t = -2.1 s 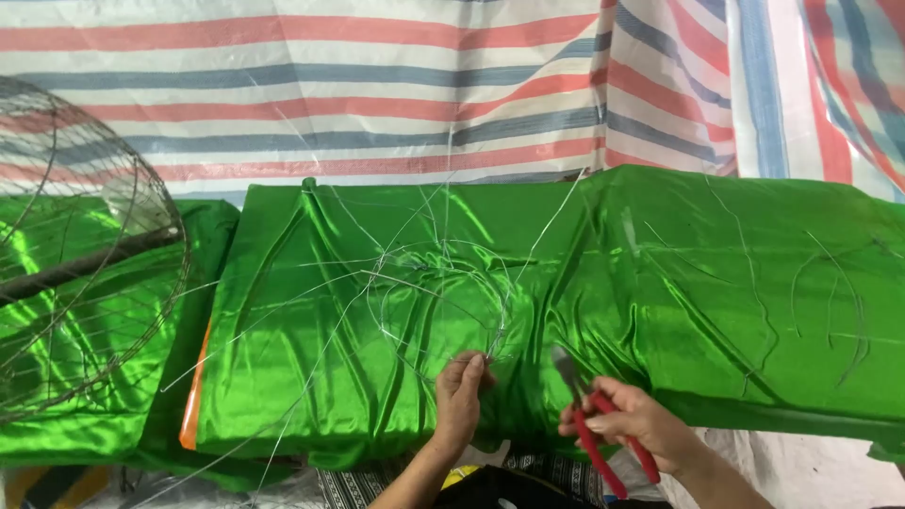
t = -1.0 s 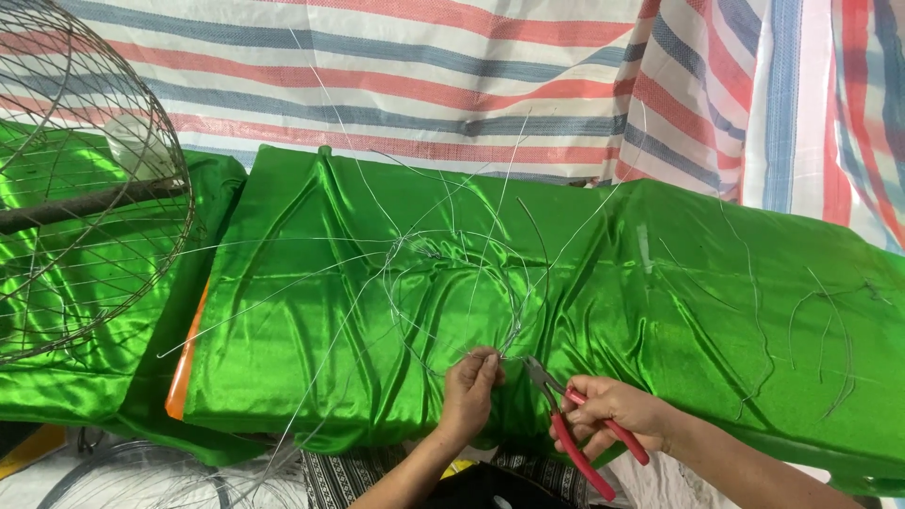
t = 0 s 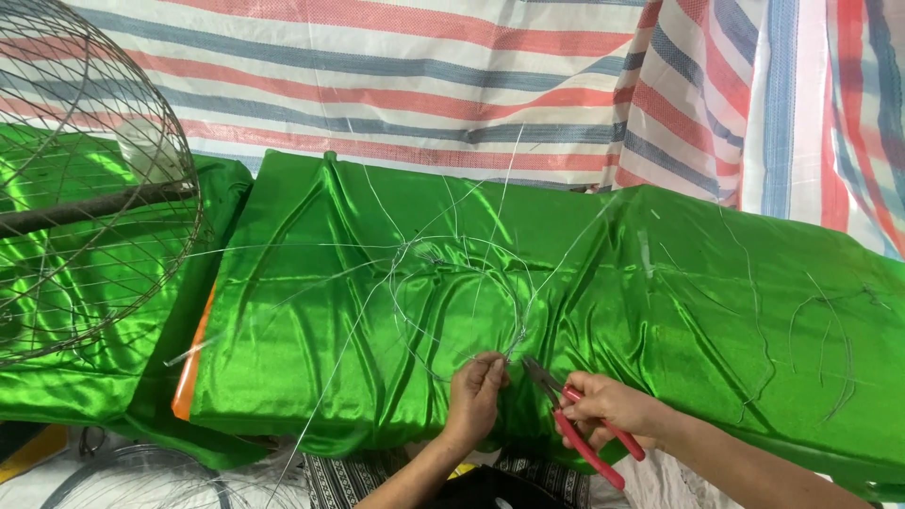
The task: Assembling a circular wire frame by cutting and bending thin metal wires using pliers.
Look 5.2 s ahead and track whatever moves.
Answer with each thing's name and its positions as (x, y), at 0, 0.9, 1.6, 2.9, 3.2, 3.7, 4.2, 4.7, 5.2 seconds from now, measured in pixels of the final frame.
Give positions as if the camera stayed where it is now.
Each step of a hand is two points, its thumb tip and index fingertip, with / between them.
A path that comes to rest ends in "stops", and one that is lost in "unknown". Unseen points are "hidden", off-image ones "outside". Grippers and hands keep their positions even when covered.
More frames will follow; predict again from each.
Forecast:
red-handled pliers: (568, 410) (570, 410) (575, 406) (532, 433) (523, 431) (532, 423) (532, 420) (537, 422) (538, 426)
circular wire frame with spokes: (461, 298) (460, 299) (462, 299) (431, 290) (430, 290) (432, 295) (432, 292) (436, 291) (439, 291)
left hand: (499, 364)/(511, 368) (499, 362)/(510, 367) (502, 365)/(512, 366) (450, 353)/(464, 360) (451, 356)/(463, 364) (459, 362)/(472, 364) (463, 367)/(474, 362) (469, 376)/(476, 359) (472, 382)/(479, 363)
right hand: (566, 416)/(564, 408) (566, 414)/(565, 408) (565, 408)/(564, 399) (551, 457)/(514, 420) (530, 457)/(501, 432) (535, 435)/(520, 415) (533, 431)/(519, 419) (536, 430)/(526, 431) (540, 431)/(527, 433)

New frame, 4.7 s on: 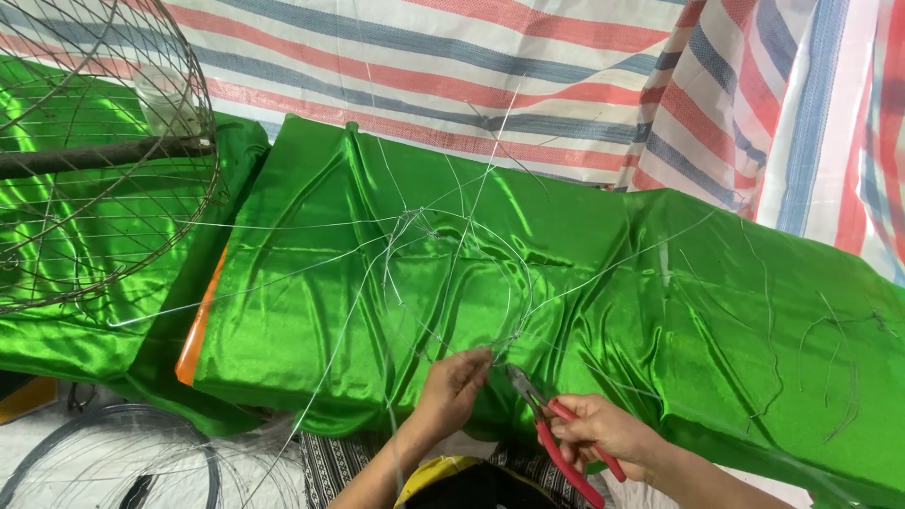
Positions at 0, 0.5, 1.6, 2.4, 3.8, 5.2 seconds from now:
red-handled pliers: (550, 421) (551, 425) (550, 423) (552, 424) (544, 433) (524, 427)
left hand: (486, 369)/(493, 351) (486, 375)/(494, 355) (480, 368)/(489, 359) (481, 378)/(492, 372) (480, 380)/(492, 372) (474, 355)/(478, 376)
right hand: (549, 429)/(538, 428) (553, 431)/(538, 431) (558, 435)/(532, 428) (558, 435)/(541, 435) (546, 440)/(521, 421) (529, 431)/(509, 424)

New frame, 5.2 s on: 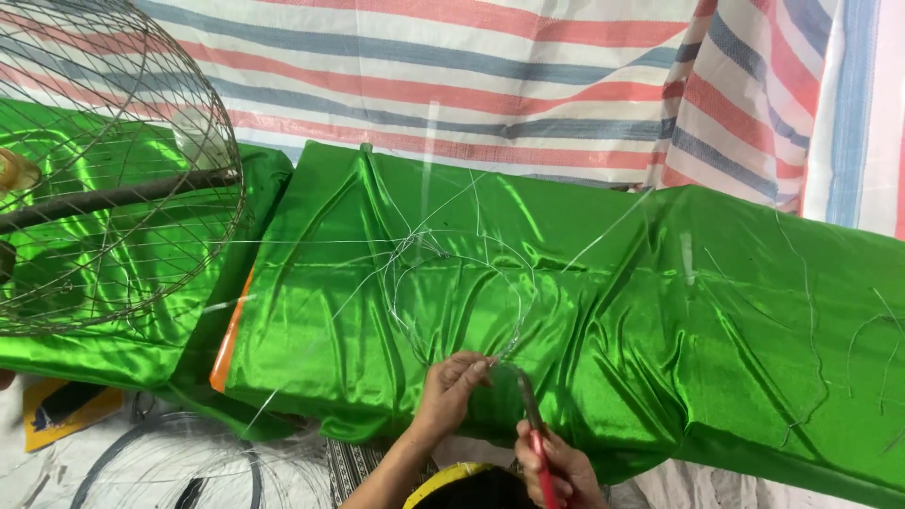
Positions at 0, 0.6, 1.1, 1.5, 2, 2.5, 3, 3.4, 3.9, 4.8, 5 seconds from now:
red-handled pliers: (537, 436) (590, 406) (573, 394) (572, 398) (568, 399) (549, 415) (544, 418) (563, 435) (578, 435) stops
circular wire frame with spokes: (460, 294) (460, 297) (457, 297) (459, 297) (459, 295) (456, 295) (457, 297) (462, 301) (468, 306) (478, 299) (478, 298)
left hand: (484, 363)/(489, 385) (488, 362)/(490, 392) (482, 364)/(491, 378) (483, 364)/(491, 380) (482, 363)/(491, 379) (481, 359)/(488, 375) (482, 358)/(485, 378) (486, 377)/(495, 376) (470, 409)/(483, 408) (484, 374)/(490, 396) (500, 373)/(486, 399)
right hand: (542, 440)/(522, 433) (596, 435)/(579, 386) (577, 417)/(556, 374) (575, 416)/(554, 382) (567, 415)/(555, 389) (536, 425)/(532, 419) (539, 435)/(528, 404) (557, 450)/(542, 424) (578, 449)/(560, 423) (575, 463)/(568, 417) (575, 464)/(565, 410)

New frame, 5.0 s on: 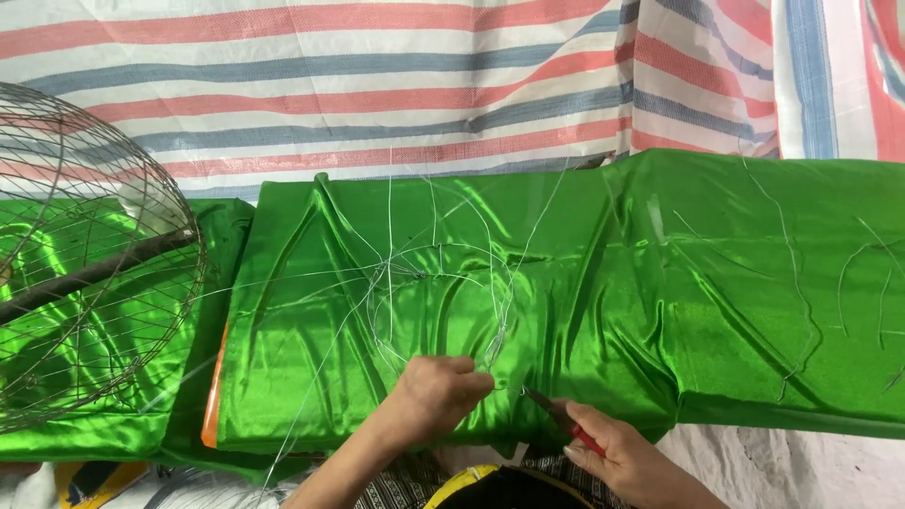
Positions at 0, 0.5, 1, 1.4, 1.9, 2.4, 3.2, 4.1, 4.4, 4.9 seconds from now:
red-handled pliers: (570, 424) (552, 399) (552, 391) (553, 389) (558, 335) (549, 306) (586, 409) (500, 362) (500, 357) (540, 338)
circular wire frame with spokes: (440, 307) (427, 312) (424, 311) (426, 312) (439, 300) (442, 307) (452, 310) (456, 313) stops
left hand: (472, 377)/(463, 406) (475, 380)/(458, 402) (472, 377)/(466, 388) (474, 377)/(474, 382) (487, 346)/(484, 359) (484, 341)/(486, 360) (495, 360)/(504, 360) (477, 392)/(467, 401) (473, 393)/(462, 401) (463, 385)/(444, 396)
right hand: (565, 453)/(550, 400) (549, 429)/(531, 379) (548, 414)/(533, 370) (536, 421)/(536, 393) (538, 343)/(541, 334) (534, 314)/(541, 295) (571, 425)/(560, 396) (522, 383)/(511, 381) (502, 370)/(497, 367) (526, 373)/(519, 347)

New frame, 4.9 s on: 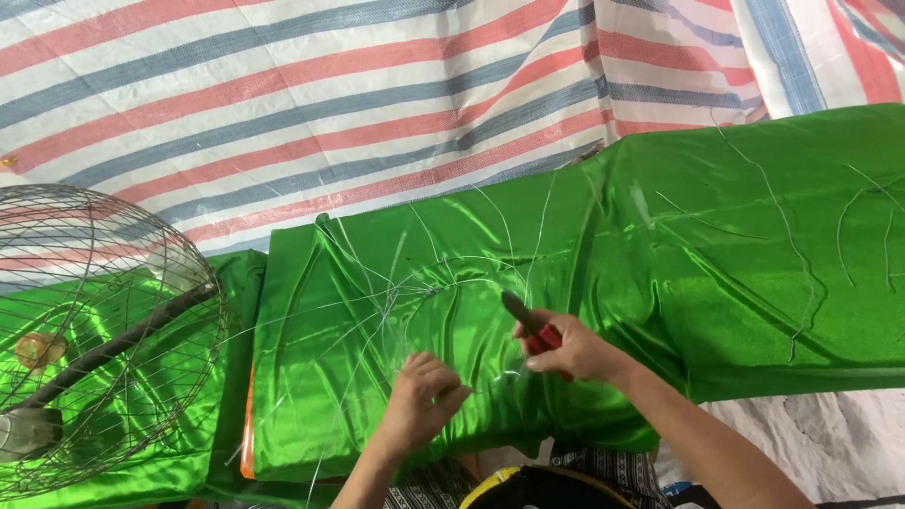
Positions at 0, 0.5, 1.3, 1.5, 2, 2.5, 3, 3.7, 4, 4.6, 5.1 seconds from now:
red-handled pliers: (537, 334) (539, 329) (528, 339) (547, 323) (599, 434) (566, 422) (569, 413) (564, 409) (567, 411) (570, 409) (571, 403)
circular wire frame with spokes: (457, 324) (456, 322) (462, 319) (462, 317) (465, 314) (465, 316) (466, 316) (471, 317) (471, 316) (473, 316) (478, 316)
left hand: (470, 389)/(453, 402) (466, 387)/(444, 403) (504, 385)/(498, 402) (505, 377)/(501, 402) (509, 367)/(504, 394) (509, 367)/(507, 391) (513, 365)/(510, 385) (517, 362)/(514, 384) (518, 362)/(515, 384) (521, 360)/(520, 376) (525, 360)/(523, 378)
right hand: (529, 369)/(519, 346) (528, 361)/(517, 334) (524, 366)/(512, 353) (537, 343)/(531, 335) (589, 452)/(573, 437) (548, 434)/(538, 411) (555, 426)/(549, 409) (554, 426)/(547, 397) (556, 429)/(549, 400) (561, 425)/(555, 395) (559, 418)/(557, 388)

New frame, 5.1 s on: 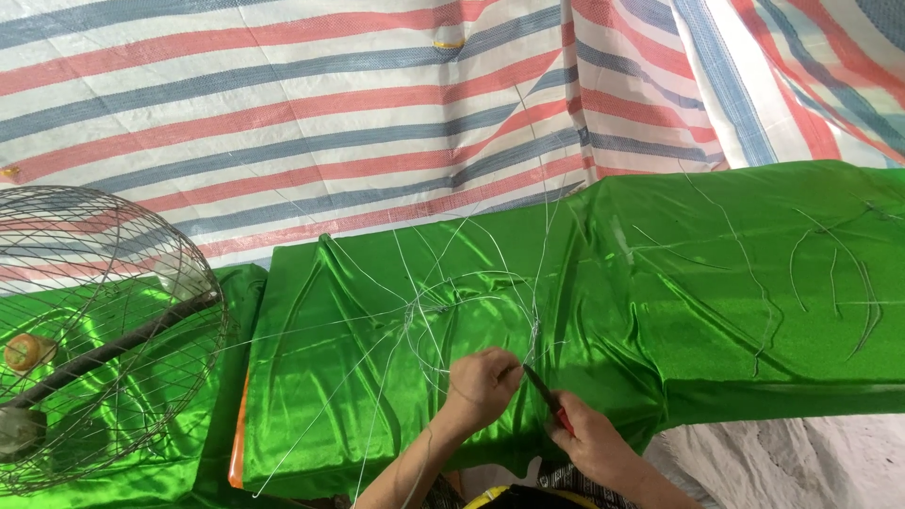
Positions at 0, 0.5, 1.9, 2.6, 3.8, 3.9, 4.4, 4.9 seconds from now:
red-handled pliers: (557, 407) (563, 383) (600, 352) (621, 376) (623, 365) stops
circular wire frame with spokes: (472, 324) (473, 311) (474, 298) (475, 299) (481, 308) (480, 311) (485, 321) (481, 324)
left hand: (515, 365)/(513, 383) (512, 359)/(517, 375) (529, 338)/(527, 342) (523, 341)/(522, 339) (523, 369)/(514, 379) (523, 373)/(518, 379) (508, 368)/(519, 371) (489, 378)/(490, 382)
right hand: (546, 425)/(544, 397) (570, 407)/(562, 370) (583, 364)/(575, 329) (609, 388)/(595, 365) (525, 358)/(526, 357) (528, 361)/(523, 364) (524, 363)/(546, 374) (529, 361)/(529, 371)

